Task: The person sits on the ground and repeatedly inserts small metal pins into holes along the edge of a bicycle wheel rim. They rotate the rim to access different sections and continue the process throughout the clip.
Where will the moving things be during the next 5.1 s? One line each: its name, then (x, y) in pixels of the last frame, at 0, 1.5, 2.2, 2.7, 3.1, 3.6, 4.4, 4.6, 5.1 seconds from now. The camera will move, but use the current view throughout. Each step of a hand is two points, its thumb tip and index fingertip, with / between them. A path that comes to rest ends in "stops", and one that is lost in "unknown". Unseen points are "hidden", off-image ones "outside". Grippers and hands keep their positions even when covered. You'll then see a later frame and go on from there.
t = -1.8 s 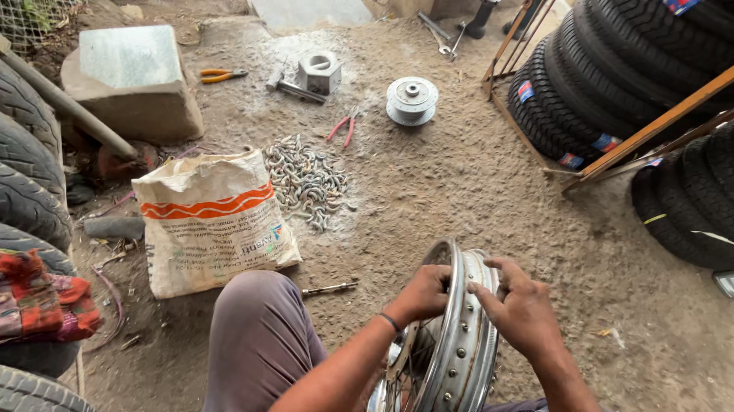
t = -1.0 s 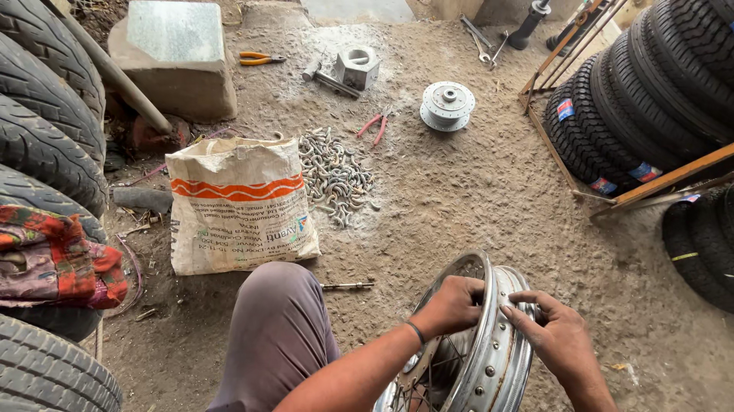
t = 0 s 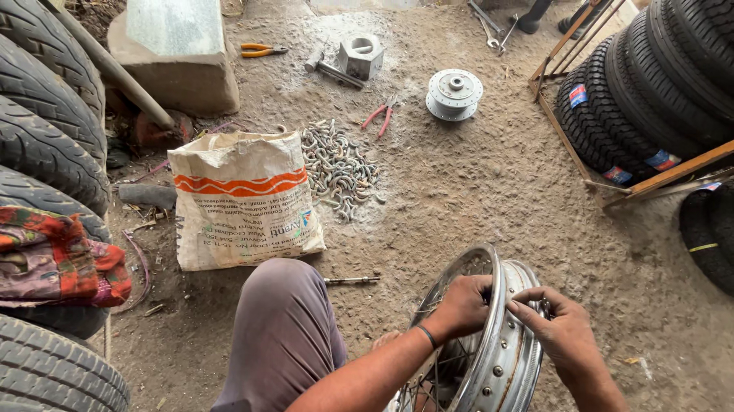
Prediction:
left hand: (502, 300)/(499, 291) (502, 304)/(503, 298) (501, 305)/(503, 298) (501, 305)/(502, 299) (501, 307)/(503, 300) (502, 307)/(504, 300) (498, 305)/(503, 299) (447, 252)/(468, 226) (441, 226)/(461, 203)
right hand: (515, 307)/(515, 301) (521, 307)/(538, 303) (514, 308)/(519, 297) (511, 311)/(517, 301) (512, 310)/(520, 302) (511, 312)/(515, 302) (514, 311)/(518, 295) (513, 311)/(514, 299) (521, 304)/(526, 284)

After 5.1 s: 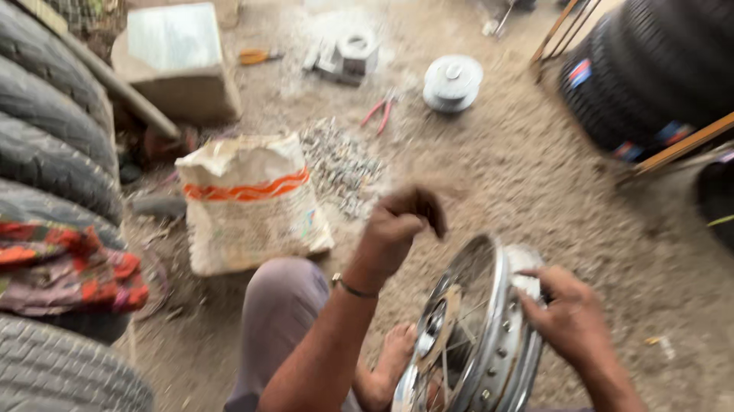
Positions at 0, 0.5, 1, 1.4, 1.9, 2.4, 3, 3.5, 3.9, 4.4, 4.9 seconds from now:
silver spoked wheel rim: (473, 332) (470, 335) (475, 339) (469, 341) (456, 348) (434, 319) (431, 318) (432, 318) (433, 314) (434, 307) (436, 297)
small metal spoke tool: hidden (542, 301) (567, 300) hidden hidden hidden (544, 325) (483, 301) (485, 301) hidden hidden
left hand: (428, 221)/(446, 197) (494, 298)/(497, 289) (499, 293)/(503, 289) (478, 272)/(470, 271) (456, 279)/(464, 272) (425, 264)/(428, 260) (432, 277)/(443, 283) (439, 272)/(447, 279) (437, 271)/(437, 290) (435, 271)/(447, 280) (434, 281)/(447, 286)
right hand: (520, 294)/(523, 273) (507, 300)/(514, 280) (539, 285)/(539, 282) (550, 321)/(555, 315) (558, 355)/(570, 343) (555, 385)/(563, 383) (534, 328)/(548, 331) (498, 296)/(483, 298) (471, 296)/(461, 294) (479, 300)/(466, 288) (481, 282)/(475, 272)

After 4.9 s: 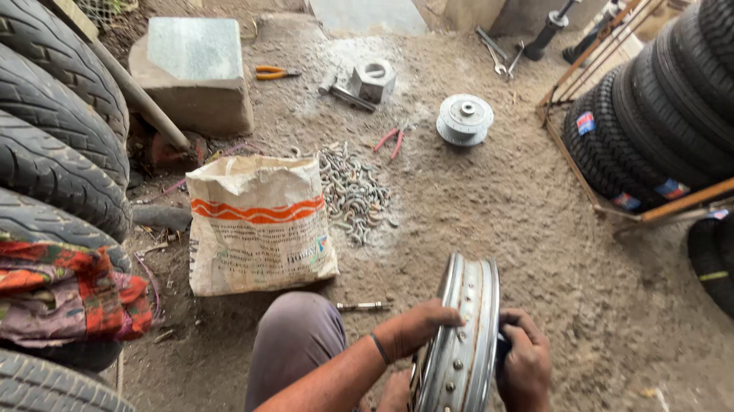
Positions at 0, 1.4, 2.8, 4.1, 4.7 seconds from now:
silver spoked wheel rim: (459, 338) (465, 353) (455, 360) stops
right hand: (507, 327)/(500, 315) (514, 357)/(510, 348) (507, 349)/(507, 346) (508, 356)/(495, 348) (518, 349)/(508, 345)

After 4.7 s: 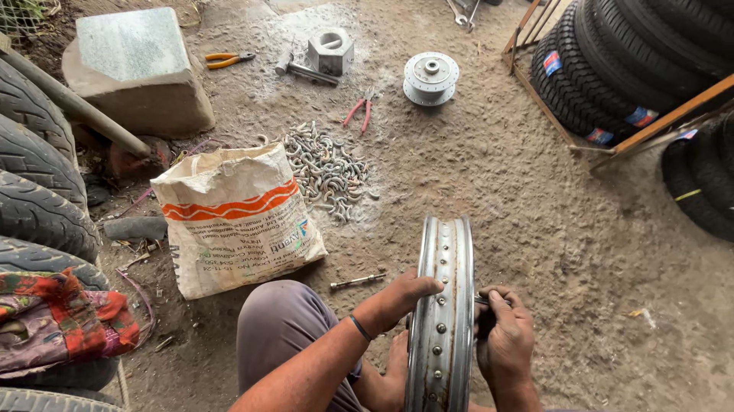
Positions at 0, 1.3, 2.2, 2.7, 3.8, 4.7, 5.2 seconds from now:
small metal spoke tool: (483, 301) hidden hidden (470, 255) (485, 315) hidden hidden
right hand: (500, 296)/(490, 295) (461, 253)/(450, 252) (481, 280)/(482, 280) (463, 248)/(455, 242) (499, 306)/(478, 306) (477, 229)/(461, 240) (474, 261)/(476, 258)

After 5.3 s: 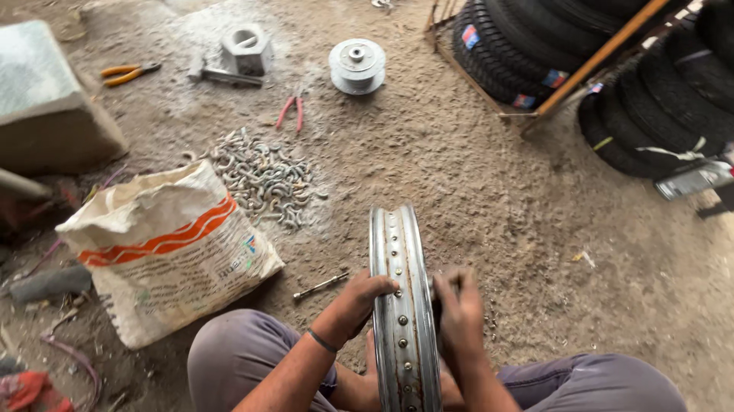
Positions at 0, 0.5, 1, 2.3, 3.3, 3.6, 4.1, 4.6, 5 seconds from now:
silver spoked wheel rim: (404, 311) (403, 315) (402, 319) (435, 321) (441, 318) (441, 313) (439, 310) (431, 310) (425, 298)
small metal spoke tool: hidden (428, 253) (424, 246) (572, 288) (521, 280) (509, 273) (490, 280) stops
left hand: (391, 284)/(408, 280) (390, 286)/(405, 276) (390, 284)/(404, 274) (434, 274)/(441, 271) (438, 278)/(443, 272) (443, 277)/(447, 268) (445, 276)/(446, 262) (448, 282)/(454, 270) (452, 278)/(455, 265)
right hand: (434, 280)/(436, 283) (420, 255)/(419, 244) (418, 250)/(410, 251) (588, 261)/(572, 286) (512, 271)/(501, 290) (496, 269)/(493, 275) (465, 281)/(466, 261) stops

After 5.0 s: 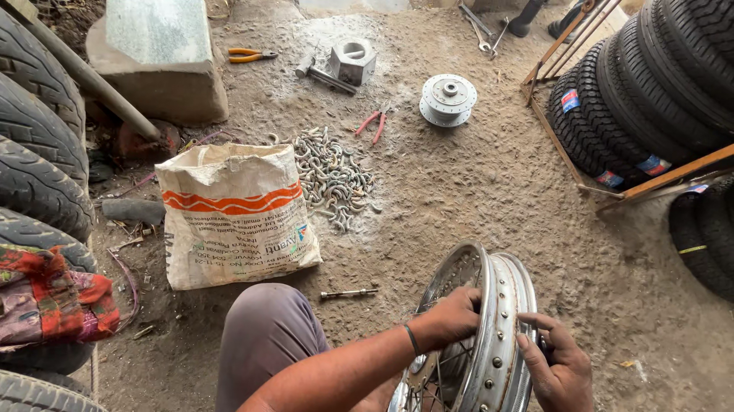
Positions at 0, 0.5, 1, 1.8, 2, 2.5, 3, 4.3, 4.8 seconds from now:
silver spoked wheel rim: (470, 334) (475, 347) (476, 349) (486, 353) (485, 354) (490, 357) (490, 357) (486, 354) (482, 353)
small metal spoke tool: (541, 341) (537, 334) (533, 326) (532, 307) (534, 308) (539, 307) (540, 306) (536, 304) (533, 306)
left hand: (505, 324)/(510, 313) (500, 329)/(507, 320) (497, 322)/(502, 311) (494, 321)/(498, 315) (490, 323)/(494, 313) (494, 321)/(498, 313) (502, 322)/(504, 314) stops
right hand: (523, 337)/(525, 316) (512, 328)/(513, 315) (513, 325)/(508, 312) (506, 313)/(512, 311) (505, 315)/(506, 313) (505, 313)/(510, 310) stops

